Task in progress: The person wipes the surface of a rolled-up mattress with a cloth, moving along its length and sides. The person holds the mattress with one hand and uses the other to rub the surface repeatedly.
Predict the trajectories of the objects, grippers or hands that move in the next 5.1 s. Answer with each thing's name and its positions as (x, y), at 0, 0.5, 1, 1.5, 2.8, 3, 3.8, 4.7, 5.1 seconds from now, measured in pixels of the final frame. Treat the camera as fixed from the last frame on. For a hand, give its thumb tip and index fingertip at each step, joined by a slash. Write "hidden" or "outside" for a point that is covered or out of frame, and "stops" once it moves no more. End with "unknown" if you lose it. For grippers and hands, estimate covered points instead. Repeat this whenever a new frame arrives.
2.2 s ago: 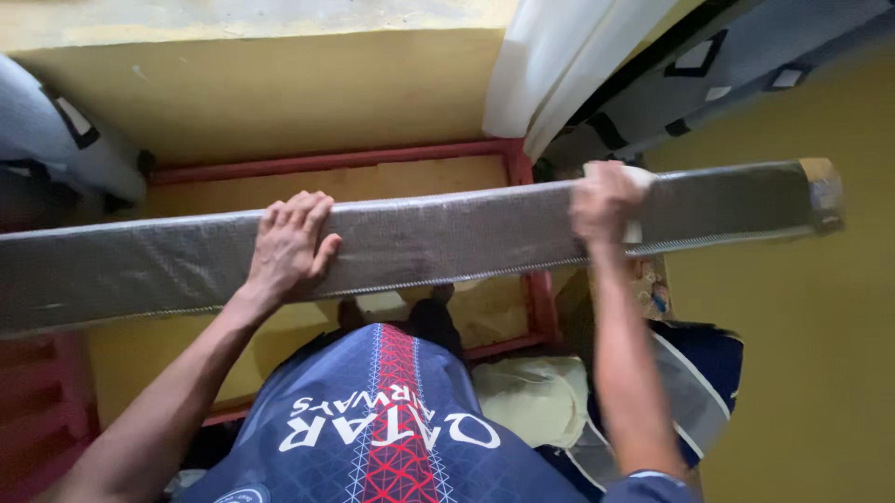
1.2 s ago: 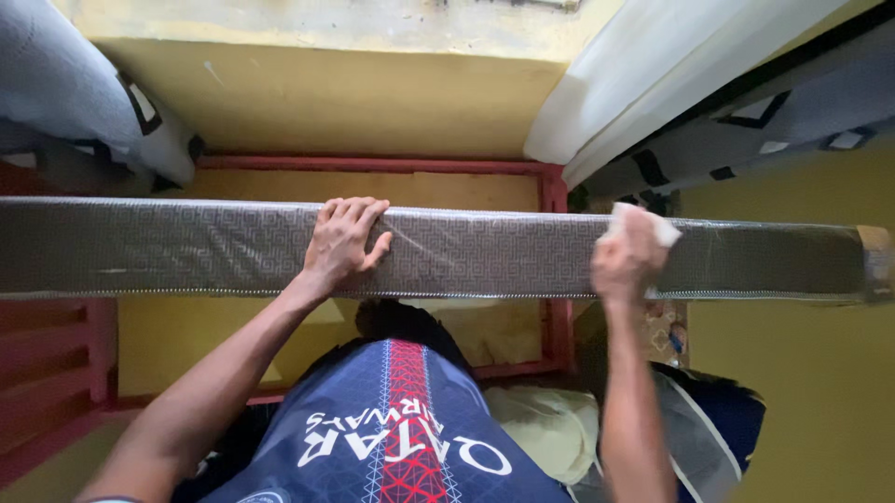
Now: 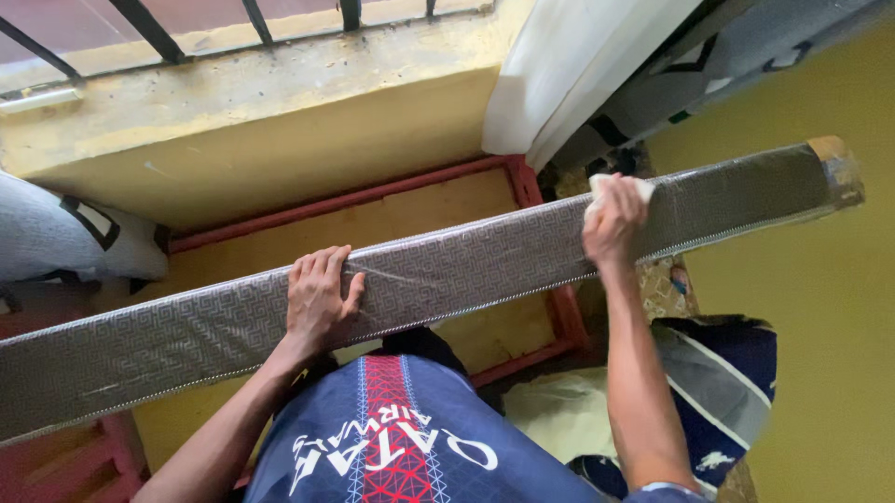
grey plastic-wrapped mattress: (417, 279) (401, 293) (374, 306) (370, 307) (354, 311) (358, 305) (347, 321) (344, 326) (332, 335)
small white cloth: (618, 201) (402, 269) (577, 237) (344, 329) (509, 279) (556, 274) (459, 272) (303, 309) (524, 275)
left hand: (361, 276)/(345, 246) (352, 271)/(336, 235) (309, 310)/(289, 274) (299, 300)/(291, 272) (283, 308)/(275, 278) (284, 305)/(275, 277) (261, 326)/(248, 290) (218, 321)/(219, 293) (229, 327)/(233, 309)
right hand: (601, 196)/(605, 177) (375, 287)/(377, 251) (561, 234)/(573, 208) (316, 347)/(315, 310) (497, 284)/(508, 264) (535, 274)/(546, 261) (444, 261)/(449, 253) (281, 314)/(273, 294) (518, 263)/(525, 232)

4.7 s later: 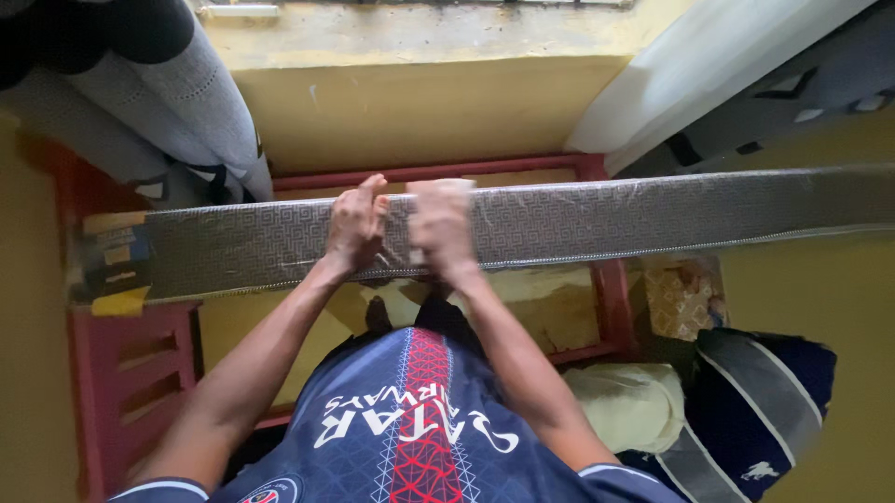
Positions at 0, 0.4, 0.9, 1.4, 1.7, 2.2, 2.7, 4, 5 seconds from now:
grey plastic-wrapped mattress: (482, 226) (471, 232) (468, 230) (465, 232) (479, 231) (456, 231) (459, 231) (466, 231) (533, 222)
small white cloth: (441, 210) (640, 219) (405, 218) (627, 211) (444, 208) (611, 208) (446, 216) (505, 231) (680, 203)
left hand: (381, 196)/(379, 176) (389, 204)/(386, 194) (365, 194)/(378, 183) (375, 198)/(380, 188) (374, 195)/(373, 176) (371, 194)/(370, 179) (375, 193)/(377, 190) (371, 197)/(375, 194) (477, 204)/(466, 175)
right hand: (422, 210)/(418, 191) (637, 206)/(649, 179) (378, 232)/(373, 195) (620, 202)/(623, 178) (423, 206)/(415, 194) (607, 203)/(607, 176) (424, 228)/(425, 190) (486, 232)/(492, 208) (680, 191)/(671, 179)

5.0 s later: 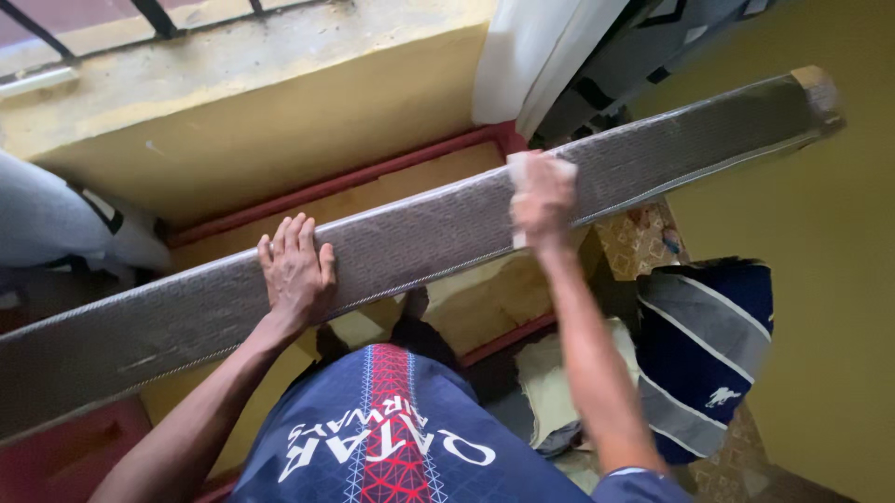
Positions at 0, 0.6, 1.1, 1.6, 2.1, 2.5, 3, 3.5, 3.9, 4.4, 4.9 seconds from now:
grey plastic-wrapped mattress: (399, 247) (460, 226) (445, 231) (435, 228) (486, 208) (528, 187) (547, 181) (559, 180) (563, 178) (582, 183) (578, 177)
small white cloth: (540, 187) (476, 200) (654, 156) (582, 170) (689, 151) (683, 131) (756, 109) (732, 113) (794, 112) (743, 150) (754, 144)
left hand: (327, 248)/(308, 221) (425, 205)/(421, 182) (436, 211)/(426, 187) (433, 214)/(425, 189) (538, 198)/(526, 152) (559, 185)/(551, 140) (579, 185)/(571, 133) (586, 182)/(580, 131) (587, 184)/(582, 132) (634, 184)/(645, 137) (632, 180)/(641, 136)
right hand: (535, 176)/(523, 165) (464, 236)/(456, 197) (639, 154)/(654, 129) (567, 186)/(575, 153) (671, 149)/(680, 124) (667, 124)/(656, 136) (751, 105)/(736, 107) (708, 111)/(706, 116) (768, 107)/(780, 90) (703, 161)/(738, 145) (739, 156)/(750, 139)

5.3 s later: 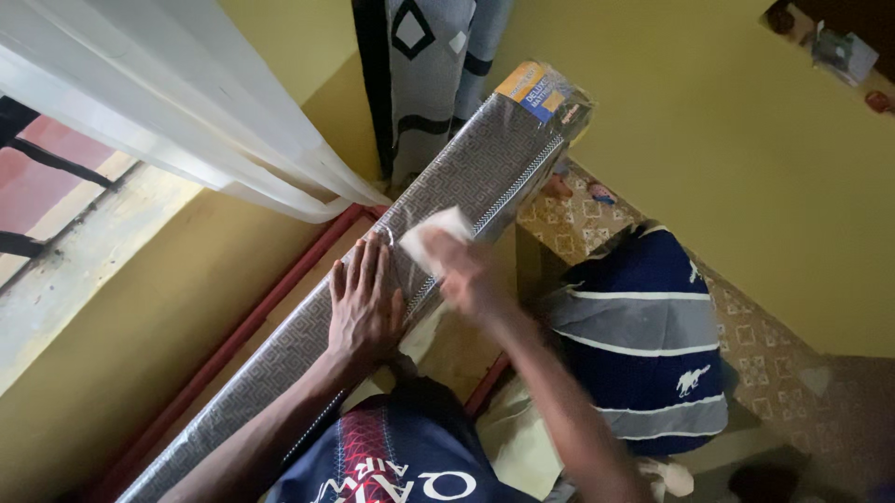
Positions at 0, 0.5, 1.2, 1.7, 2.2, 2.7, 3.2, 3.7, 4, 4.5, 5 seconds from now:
grey plastic-wrapped mattress: (322, 341) (315, 339) (305, 342) (314, 326) (320, 339) (295, 372) (255, 418) (212, 468) (246, 442) (298, 411) (252, 420)
small white cloth: (436, 238) (492, 150) (545, 110) (369, 269) (511, 111) (339, 309) (441, 191) (242, 434) (257, 429) (343, 354) outside
left hand: (398, 294)/(380, 246) (393, 293)/(371, 244) (374, 302)/(356, 255) (338, 267)/(340, 239) (321, 296)/(309, 286) (279, 342)/(255, 335) (170, 455)/(152, 448) (125, 501)/(133, 467) (224, 446)/(177, 437) (332, 365)/(300, 332) outside
right hand: (441, 259)/(429, 237) (462, 150)/(458, 141) (529, 122)/(539, 95) (355, 304)/(346, 273) (504, 119)/(504, 80) (313, 352)/(282, 314) (413, 201)/(413, 161) (200, 478)/(166, 449) (263, 364)/(227, 352) (362, 254)/(363, 233) (337, 259)/(342, 243)

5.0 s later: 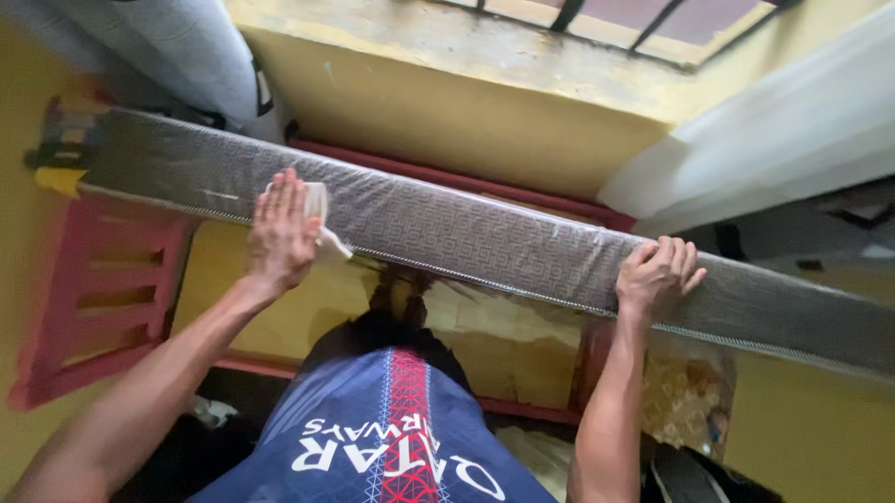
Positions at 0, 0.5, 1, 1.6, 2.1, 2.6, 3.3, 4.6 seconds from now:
grey plastic-wrapped mattress: (441, 232) (452, 239) (452, 234) (460, 237) (446, 227) (415, 237) (507, 267) (580, 303)
small white cloth: (310, 218) (589, 264) (328, 205) (571, 250) (363, 199) (351, 217) (351, 217) (456, 302)
left hand: (315, 216)/(297, 176) (592, 286)/(603, 241) (333, 205)/(318, 163) (580, 282)/(598, 234) (372, 209)/(379, 162) (264, 221)/(232, 212) (528, 230)/(514, 217) (691, 281)/(657, 285)
right hand: (650, 242)/(660, 237) (626, 239)/(629, 228) (618, 234)/(626, 224) (613, 235)/(622, 224) (622, 241)/(627, 232) (462, 212)/(482, 213) (606, 315)/(596, 327) (707, 379)/(698, 392)

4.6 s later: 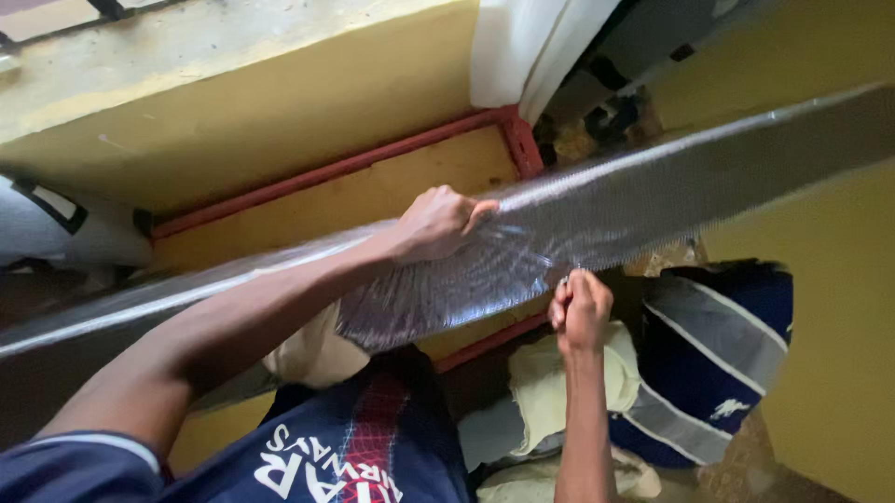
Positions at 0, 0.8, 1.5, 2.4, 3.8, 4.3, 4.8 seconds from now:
grey plastic-wrapped mattress: (427, 279) (495, 277) (473, 228) (452, 240) (477, 327) (413, 237) (429, 235)
small white cloth: (316, 352) (412, 349) (377, 308) hidden hidden (365, 256) (471, 166)
left hand: (495, 206)/(481, 221) (583, 199)/(544, 222) (504, 153)/(494, 175) (383, 286)/(338, 258) outside (314, 312)/(282, 298) (309, 295)/(292, 288)
right hand: (574, 273)/(572, 290) (656, 264)/(655, 278) (592, 211)/(584, 231) (586, 192)/(586, 204) (455, 369)/(477, 337) (317, 297)/(324, 242) (463, 169)/(482, 135)

